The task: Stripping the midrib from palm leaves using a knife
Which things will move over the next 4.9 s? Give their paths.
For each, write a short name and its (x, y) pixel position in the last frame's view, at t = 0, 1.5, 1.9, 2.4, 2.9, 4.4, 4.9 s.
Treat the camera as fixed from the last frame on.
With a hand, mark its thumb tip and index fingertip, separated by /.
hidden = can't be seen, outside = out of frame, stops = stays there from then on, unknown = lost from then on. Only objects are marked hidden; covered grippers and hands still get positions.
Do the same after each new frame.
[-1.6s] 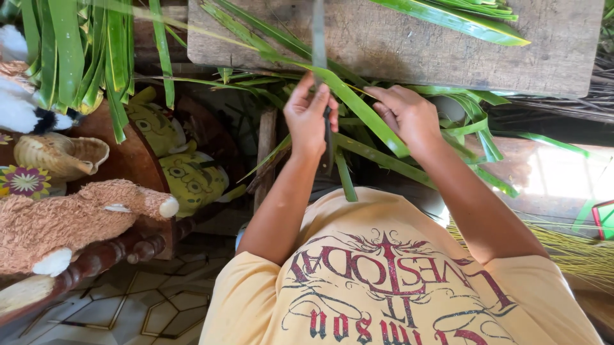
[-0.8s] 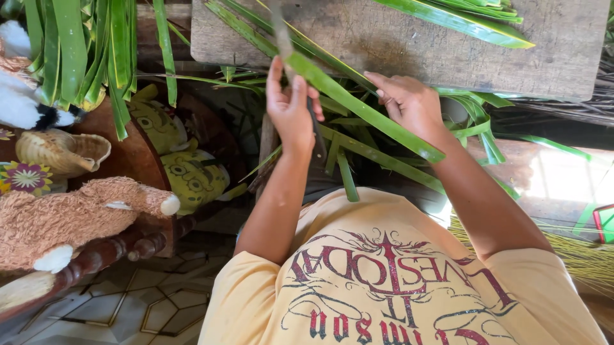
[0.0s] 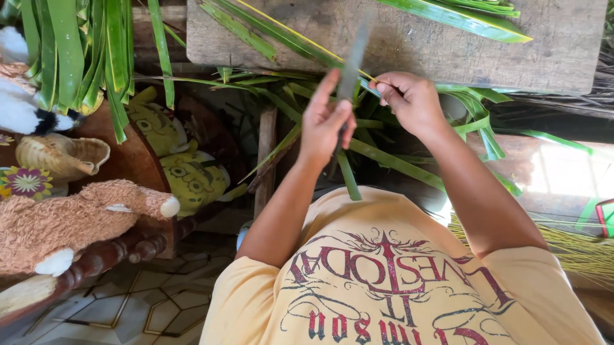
black-handled knife: (346, 91) (338, 86) (303, 83) (355, 98) (311, 85) (338, 88) (370, 113)
palm leaf with yellow midrib: (297, 34) (293, 42) (261, 55) (306, 44) (278, 58) stops
left hand: (348, 104)/(336, 71) (342, 96)/(328, 71) (307, 88)/(289, 69) (358, 109)/(346, 81) (315, 91)/(299, 68) (341, 99)/(335, 77) (372, 121)/(366, 93)
right hand: (379, 84)/(373, 85) (380, 102)/(372, 111) (379, 112)/(369, 118) (367, 100)/(360, 94) (396, 112)/(390, 114) (370, 118)/(372, 106) (377, 109)/(376, 105)

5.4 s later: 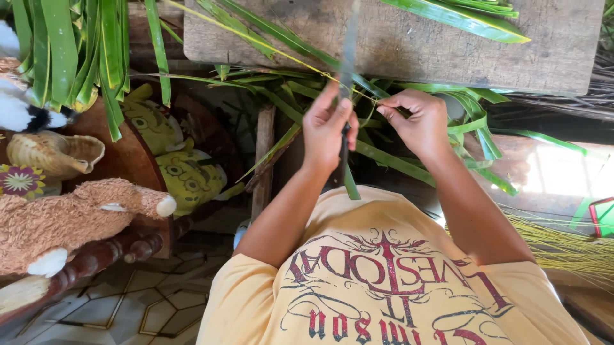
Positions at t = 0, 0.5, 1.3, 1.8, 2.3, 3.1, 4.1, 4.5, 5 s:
black-handled knife: (345, 91) (330, 84) (315, 81) (366, 113) (322, 83) (367, 98) (346, 85) (356, 90) (344, 85)
palm leaf with yellow midrib: (273, 51) (266, 51) (441, 40) (460, 62) (410, 70) (373, 87) (369, 92) (372, 95) (377, 97)
left hand: (348, 102)/(340, 78) (335, 94)/(331, 73) (319, 95)/(308, 74) (367, 123)/(359, 98) (326, 95)/(319, 77) (365, 111)/(358, 72) (348, 96)/(342, 73) (355, 102)/(351, 78) (347, 95)/(338, 70)
right hand: (381, 106)/(382, 103) (378, 107)/(374, 93) (431, 71)/(425, 65) (461, 61)/(460, 56) (407, 98)/(404, 97) (374, 87)/(372, 93) (381, 102)/(375, 98) (377, 96)/(370, 98) (382, 102)/(373, 100)

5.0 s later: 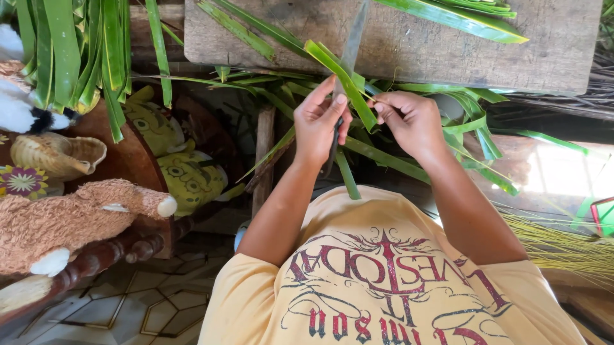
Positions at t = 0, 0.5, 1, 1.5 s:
black-handled knife: (342, 88) (317, 82) (362, 101) (366, 106)
palm leaf with yellow midrib: (374, 100) (380, 103) (387, 96) (384, 99)
left hand: (344, 98)/(336, 74) (321, 90)/(306, 63) (361, 115)/(342, 78) (368, 111)/(369, 90)
right hand: (379, 104)/(371, 102) (387, 107)/(381, 109) (391, 98)/(387, 95) (388, 97)/(379, 102)

